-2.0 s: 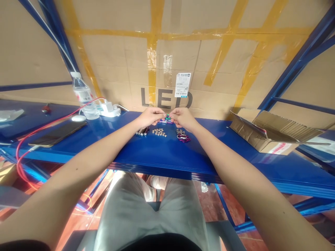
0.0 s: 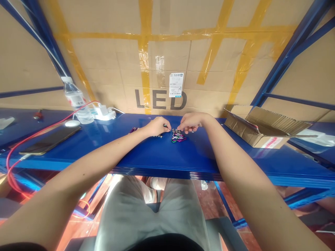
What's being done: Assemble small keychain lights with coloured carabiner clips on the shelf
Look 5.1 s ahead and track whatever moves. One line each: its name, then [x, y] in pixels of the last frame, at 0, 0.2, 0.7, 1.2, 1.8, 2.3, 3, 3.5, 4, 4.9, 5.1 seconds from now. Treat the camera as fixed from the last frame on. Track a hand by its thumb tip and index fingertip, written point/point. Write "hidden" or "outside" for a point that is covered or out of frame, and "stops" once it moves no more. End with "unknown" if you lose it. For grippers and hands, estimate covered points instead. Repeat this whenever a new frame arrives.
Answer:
green keychain light: [165, 125] [165, 124] [147, 126] [144, 133] [144, 133] [144, 133] [144, 133] hidden hidden hidden hidden
purple keychain light: [158, 123] [158, 123] [158, 123] [158, 123] [158, 123] [159, 122] [159, 115] [160, 116] [159, 115] [159, 119] [157, 118]
left hand: [169, 130]/[171, 131] [170, 127]/[172, 126] [155, 122]/[150, 121] [153, 127]/[148, 127] [149, 126]/[148, 126] [155, 123]/[158, 124] [159, 114]/[163, 113] [160, 116]/[165, 115] [158, 115]/[163, 114] [160, 118]/[161, 120] [159, 117]/[159, 121]
right hand: [174, 133]/[183, 131] [175, 132]/[183, 131] [173, 129]/[181, 130] [174, 129]/[181, 131] [175, 128]/[180, 130] [172, 123]/[174, 125] [163, 118]/[164, 120] [167, 116]/[165, 110] [162, 119]/[161, 117] [165, 120]/[165, 125] [161, 120]/[165, 125]

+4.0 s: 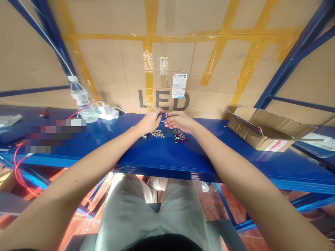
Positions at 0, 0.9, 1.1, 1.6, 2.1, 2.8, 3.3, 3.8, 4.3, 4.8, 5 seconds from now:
purple keychain light: [164, 115] [165, 119] [164, 118] [163, 118] [163, 118] [163, 122] [155, 123] [154, 124] hidden hidden hidden
left hand: [161, 115]/[166, 115] [163, 119]/[164, 120] [162, 117]/[162, 121] [165, 119]/[164, 122] [165, 120]/[164, 122] [166, 120]/[162, 126] [161, 121]/[156, 125] [162, 121]/[160, 123] [154, 127]/[155, 129] stops
right hand: [165, 120]/[164, 117] [167, 120]/[168, 125] [163, 120]/[168, 125] [163, 121]/[166, 126] [165, 123]/[167, 126] [166, 121]/[171, 126] [163, 119]/[161, 125] [166, 123]/[167, 128] [166, 124]/[163, 125] stops

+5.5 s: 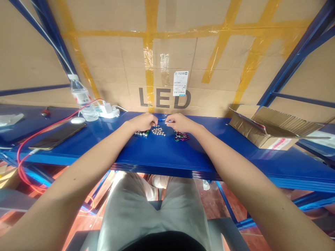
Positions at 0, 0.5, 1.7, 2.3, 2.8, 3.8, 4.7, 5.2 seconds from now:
left hand: [151, 125]/[156, 128] [157, 122]/[159, 121] [159, 123]/[158, 125] [161, 124]/[160, 126] [163, 126]/[162, 128] [166, 121]/[168, 119] [164, 115]/[163, 116] [167, 119]/[166, 120]
right hand: [168, 123]/[165, 125] [168, 122]/[166, 124] [169, 122]/[167, 124] [169, 122]/[167, 124] [169, 123]/[168, 125] [165, 122]/[169, 120] [167, 113]/[170, 113] [167, 118]/[171, 119]

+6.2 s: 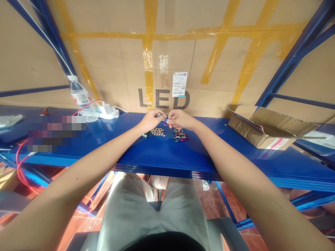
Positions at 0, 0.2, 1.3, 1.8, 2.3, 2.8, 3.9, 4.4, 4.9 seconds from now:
purple keychain light: [160, 115] [156, 115] [160, 118] [159, 115] [154, 113] [128, 126] [128, 128] [128, 129] hidden
purple carabiner clip: [170, 125] [170, 124] [177, 130] hidden hidden hidden hidden hidden hidden
left hand: [166, 116]/[165, 119] [163, 116]/[162, 119] [168, 121]/[169, 120] [166, 117]/[163, 116] [156, 113]/[156, 116] [134, 123]/[133, 121] [140, 123]/[135, 124] [139, 120]/[134, 122] [155, 119]/[159, 118]
right hand: [166, 123]/[169, 119] [170, 124]/[172, 121] [171, 126]/[173, 125] [175, 120]/[175, 121] [183, 125]/[180, 128] [183, 124]/[179, 127] [171, 123]/[168, 125] [163, 122]/[166, 126] [167, 126]/[167, 129]

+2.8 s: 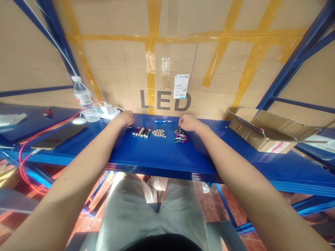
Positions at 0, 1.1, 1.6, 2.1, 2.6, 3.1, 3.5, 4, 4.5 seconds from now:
blue keychain light: [160, 121] [160, 121] [160, 121] [161, 121] [166, 118] [167, 113] [168, 115] [167, 117] hidden
left hand: [135, 124]/[134, 122] [141, 123]/[136, 125] [141, 121]/[135, 123] [157, 120]/[160, 119] [163, 119]/[163, 119] [169, 115]/[171, 115] [166, 116]/[167, 119] [170, 118]/[168, 120] [158, 127]/[161, 128]
right hand: [184, 126]/[180, 128] [172, 124]/[169, 126] [164, 123]/[167, 128] [168, 127]/[168, 130] [169, 123]/[168, 124] [167, 118]/[167, 115] [172, 118]/[174, 121] [174, 116]/[174, 121] [175, 118]/[176, 122]

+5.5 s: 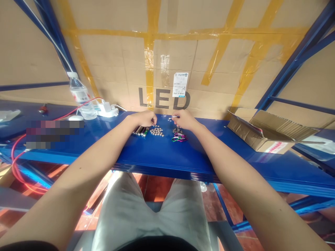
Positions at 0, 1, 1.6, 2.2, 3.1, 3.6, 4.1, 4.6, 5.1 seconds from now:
blue keychain light: hidden [161, 110] [162, 109] [162, 109] [158, 108] [163, 113] [168, 118] [171, 118] [144, 105]
blue carabiner clip: hidden hidden hidden [169, 120] [176, 132] [178, 135] hidden hidden hidden
left hand: [150, 125]/[155, 126] [168, 113]/[166, 116] [169, 113]/[167, 115] [169, 111]/[164, 116] [160, 114]/[160, 115] [166, 118]/[166, 119] [171, 125]/[169, 122] [176, 124]/[173, 125] [147, 109]/[147, 107]
right hand: [174, 119]/[174, 123] [169, 112]/[173, 111] [171, 112]/[172, 112] [170, 119]/[171, 116] [175, 132]/[179, 130] [177, 136]/[184, 134] [175, 129]/[183, 129] [179, 127]/[184, 127] [181, 125]/[184, 125]

